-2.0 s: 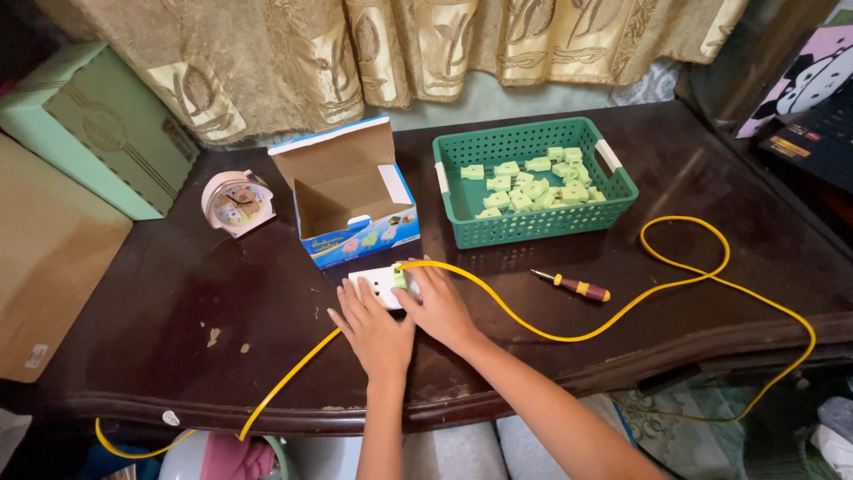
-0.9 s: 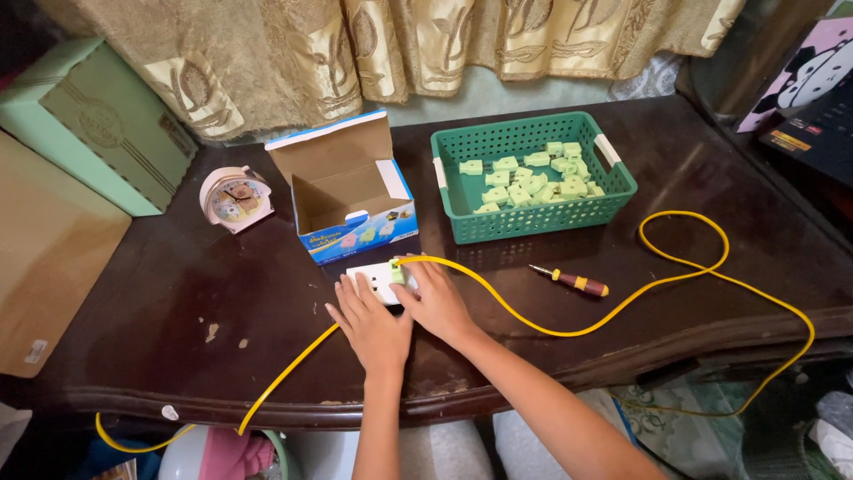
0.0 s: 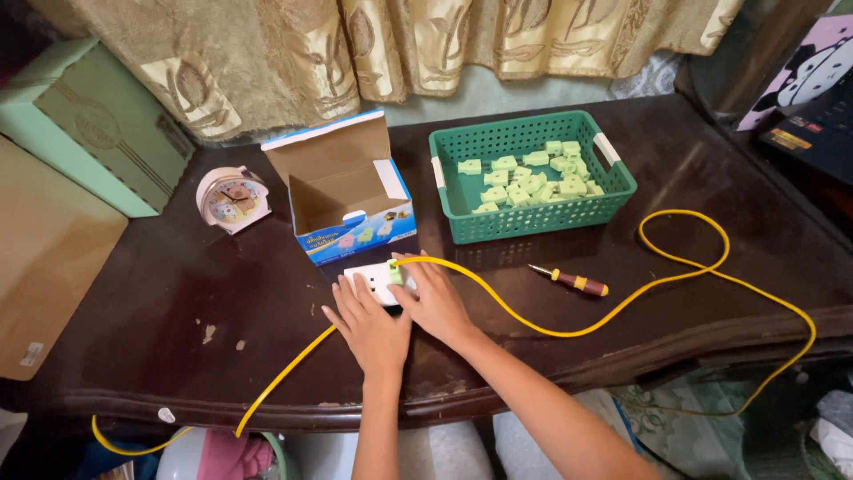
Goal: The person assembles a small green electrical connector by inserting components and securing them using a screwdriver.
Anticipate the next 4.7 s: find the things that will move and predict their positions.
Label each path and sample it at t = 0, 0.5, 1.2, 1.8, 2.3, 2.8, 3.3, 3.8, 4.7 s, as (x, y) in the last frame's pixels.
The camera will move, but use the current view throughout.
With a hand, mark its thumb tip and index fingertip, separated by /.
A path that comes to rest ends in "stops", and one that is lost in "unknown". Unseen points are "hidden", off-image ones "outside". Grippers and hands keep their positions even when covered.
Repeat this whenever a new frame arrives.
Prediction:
small green plug: (395, 273) (394, 271) (394, 265) (422, 290) (483, 282) (484, 294) (480, 299) (486, 305) (486, 308)
long yellow plug cable: (656, 281) (653, 282) (653, 284) (678, 330) (680, 208) (741, 311) (742, 337) stops
maroon and yellow screwdriver: (573, 281) (573, 281) (573, 281) (573, 281) (573, 281) (573, 298) (521, 277) (507, 275) (495, 281)
left hand: (409, 293)/(356, 277) (408, 293)/(355, 277) (409, 297)/(357, 275) (432, 298)/(402, 263) (491, 287)/(475, 264) (492, 308)/(483, 280) (487, 310)/(473, 291) (492, 316)/(482, 300) (491, 318)/(483, 301)
right hand: (392, 288)/(394, 258) (391, 288)/(396, 263) (387, 275)/(392, 257) (422, 291)/(420, 275) (559, 206)/(551, 227) (574, 299)/(572, 294) (521, 263)/(519, 255) (496, 269)/(497, 265) (496, 272)/(494, 260)

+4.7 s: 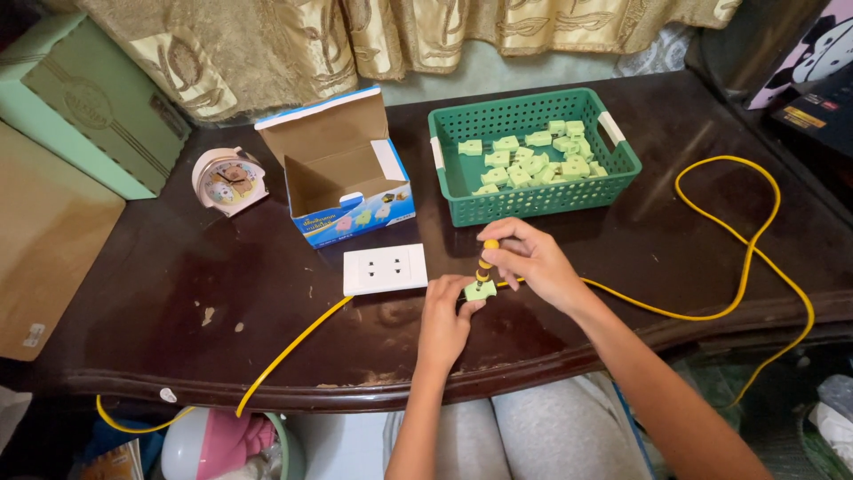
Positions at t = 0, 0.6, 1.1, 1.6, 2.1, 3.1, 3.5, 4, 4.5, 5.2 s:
right hand: (489, 253)/(487, 242) (476, 260)/(476, 238) (476, 253)/(462, 242) (474, 254)/(473, 241) (498, 249)/(483, 242) (483, 247)/(470, 245) (477, 248)/(478, 236) (487, 235)/(471, 220) (490, 228)/(468, 221) (479, 242)/(479, 236)

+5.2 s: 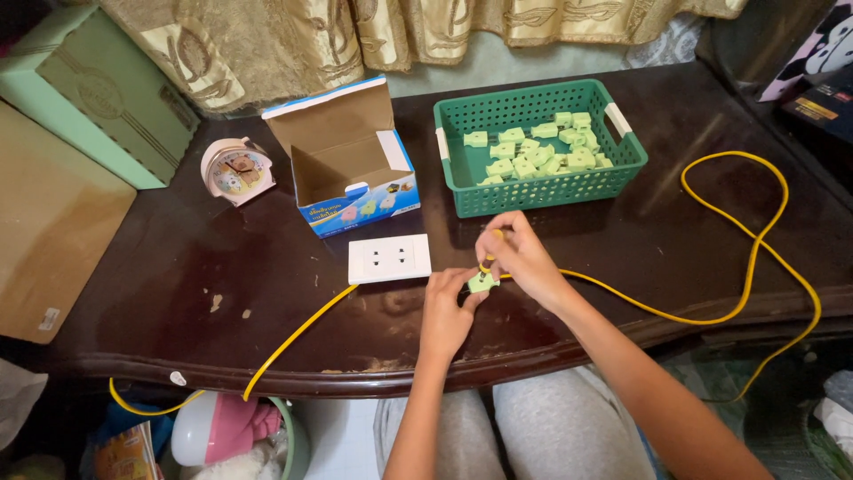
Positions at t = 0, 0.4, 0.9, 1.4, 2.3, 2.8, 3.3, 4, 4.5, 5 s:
small green plug: (482, 281) (483, 283) (482, 282) (482, 282) (481, 281) (479, 280) (479, 279) (481, 279) (488, 302) (489, 300)
maroon and yellow screwdriver: (490, 255) (486, 249) (491, 251) (496, 251) (504, 246) (493, 257) (494, 253) (507, 246) stops
left hand: (488, 294)/(480, 273) (487, 294)/(479, 272) (486, 294)/(477, 272) (486, 294)/(477, 272) (486, 294)/(475, 263) (484, 294)/(469, 258) (484, 296)/(469, 259) (485, 292)/(467, 257) (497, 321)/(466, 266) (507, 306)/(480, 278)
right hand: (484, 234)/(485, 229) (492, 229)/(474, 216) (499, 225)/(483, 216) (504, 227)/(487, 217) (500, 231)/(495, 227) (487, 250)/(479, 222) (505, 235)/(486, 234) (509, 230)/(502, 225) stops

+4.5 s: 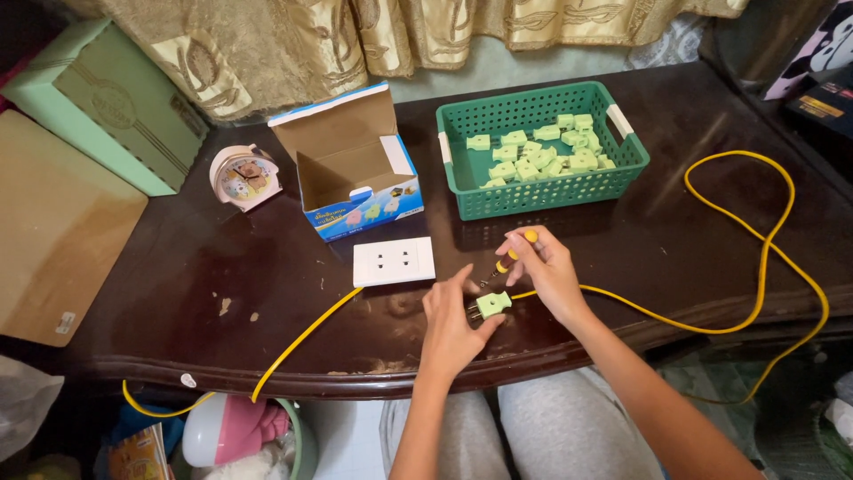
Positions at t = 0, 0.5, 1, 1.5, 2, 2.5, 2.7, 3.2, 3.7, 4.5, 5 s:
long yellow plug cable: (746, 323) (746, 323) (746, 323) (746, 323) (775, 374) (773, 374) (772, 374) (769, 373) (766, 368) (773, 378) (782, 371)
maroon and yellow screwdriver: (512, 256) (510, 253) (550, 240) (569, 269) (569, 269) (569, 269) (569, 269) (569, 269) (569, 269) (569, 269) (560, 265)
small brass plug prong: hidden hidden hidden hidden hidden hidden hidden (476, 298) (481, 295) (448, 293) (455, 300)
left hand: (502, 323)/(471, 268) (512, 308)/(485, 281) (517, 282)/(483, 258) (512, 336)/(489, 289) (493, 311)/(483, 293) (497, 319)/(494, 282) (497, 334)/(482, 281) (495, 321)/(479, 268) (483, 304)/(484, 291) (444, 294)/(444, 298) (449, 303)/(445, 306)
right hand: (514, 236)/(506, 235) (512, 234)/(505, 234) (551, 239)/(559, 231) (553, 287)/(562, 272) (527, 305)/(533, 303) (526, 310)/(532, 307) (528, 310)/(531, 309) (535, 301)/(539, 300) (539, 299)/(541, 299) (581, 267)/(579, 269) (544, 267)/(552, 262)

